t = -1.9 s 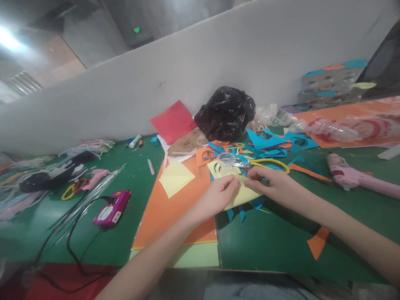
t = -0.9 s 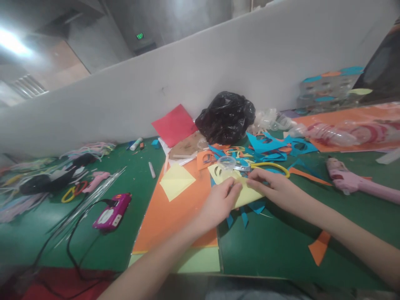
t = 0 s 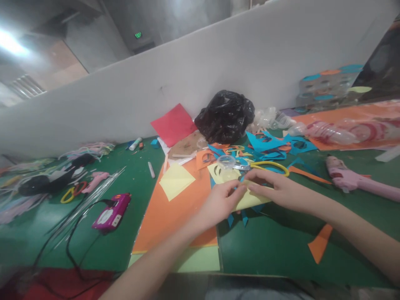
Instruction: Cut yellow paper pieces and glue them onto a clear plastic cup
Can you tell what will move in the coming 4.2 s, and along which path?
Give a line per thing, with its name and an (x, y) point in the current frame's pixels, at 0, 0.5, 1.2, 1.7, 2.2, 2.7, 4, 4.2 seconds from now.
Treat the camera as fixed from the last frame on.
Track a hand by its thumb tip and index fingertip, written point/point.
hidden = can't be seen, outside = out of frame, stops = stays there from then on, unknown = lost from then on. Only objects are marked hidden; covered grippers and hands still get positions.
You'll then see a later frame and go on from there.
folded yellow paper: (251, 199) (256, 203) (254, 188) (251, 179) (255, 181) (253, 180) (267, 162) (265, 160)
left hand: (247, 186)/(246, 199) (249, 190)/(241, 203) (241, 181)/(231, 193) (235, 174)/(233, 186) (239, 177)/(238, 186) (237, 177)/(237, 185) (245, 181)/(243, 181) (244, 181)/(241, 179)
right hand: (246, 185)/(243, 185) (246, 183)/(249, 191) (260, 161)/(254, 177) (236, 204)/(234, 200) stops

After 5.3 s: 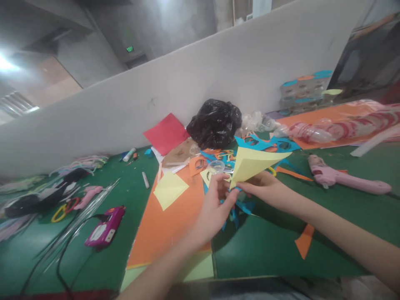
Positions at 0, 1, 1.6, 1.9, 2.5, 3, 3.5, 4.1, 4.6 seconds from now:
folded yellow paper: (252, 163) (254, 162) (255, 159) (252, 164) (248, 166) (240, 163) (241, 164) (246, 186) (244, 194)
left hand: (235, 187)/(230, 180) (227, 183)/(229, 180) (226, 188)/(228, 180) (236, 188)/(236, 195) (235, 187)/(230, 200) (233, 186)/(228, 198) (237, 189)/(231, 202) (233, 178)/(232, 188) (233, 190)/(232, 194)
right hand: (233, 185)/(235, 185) (233, 183)/(238, 184) (238, 178)/(247, 184) (234, 187)/(237, 188) (236, 187)/(233, 185) (257, 154)/(265, 166) (259, 147)/(260, 159) (251, 160)/(259, 176) (249, 188)/(259, 194)

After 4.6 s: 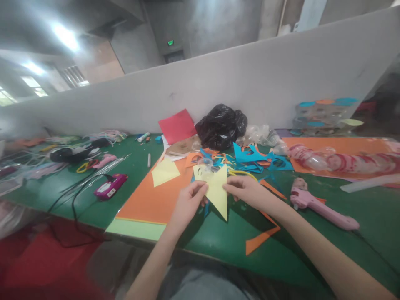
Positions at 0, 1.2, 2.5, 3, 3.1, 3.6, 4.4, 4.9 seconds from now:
folded yellow paper: (218, 191) (213, 185) (207, 199) (208, 202) (207, 201) (211, 198) (214, 197) (219, 199)
left hand: (210, 185)/(210, 189) (206, 186)/(219, 193) (207, 187)/(209, 187) (204, 186)/(206, 185) (203, 185)/(205, 184) (212, 189)/(215, 190) (217, 195)/(216, 194) (216, 197)/(217, 199)
right hand: (223, 187)/(231, 195) (217, 187)/(220, 190) (214, 200)/(210, 200) (214, 206)/(210, 203) (214, 204)/(210, 203) (213, 191)/(219, 200) (214, 190)/(215, 188) (217, 187)/(220, 193)

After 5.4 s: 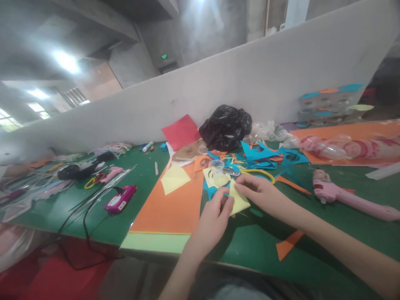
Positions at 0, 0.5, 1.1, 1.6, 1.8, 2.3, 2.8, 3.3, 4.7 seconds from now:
folded yellow paper: (238, 200) (238, 198) (238, 198) (231, 192) (230, 191) (226, 190) (227, 190) (224, 191) (225, 171)
left hand: (233, 198)/(236, 198) (232, 197)/(233, 203) (231, 197)/(231, 204) (226, 194)/(228, 200) (224, 193)/(226, 198) (220, 192)/(223, 196) (221, 191)/(223, 192) (234, 196)/(225, 183) (223, 173)/(215, 185)
right hand: (234, 187)/(239, 193) (234, 184)/(239, 192) (234, 183)/(239, 191) (231, 189)/(240, 196) (228, 196)/(244, 202) (232, 191)/(243, 199) (233, 191)/(245, 198) (233, 192)/(243, 201) (242, 173)/(247, 184)

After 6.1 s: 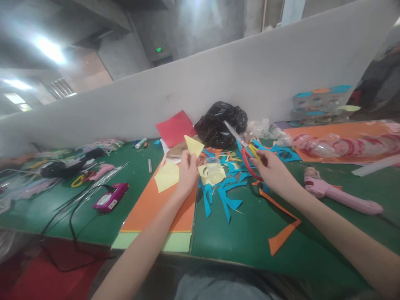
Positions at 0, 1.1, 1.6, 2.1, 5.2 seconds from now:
folded yellow paper: (194, 148) (192, 149) (201, 136) (223, 122) (229, 137)
red and yellow scissors: (243, 147) (264, 150) (256, 158) (249, 166) (249, 167)
left hand: (196, 154)/(195, 160) (194, 155)/(192, 161) (203, 147)/(203, 154) (228, 135)/(224, 146) (232, 149)/(229, 158)
right hand: (250, 157)/(251, 154) (259, 144)/(258, 159) unknown

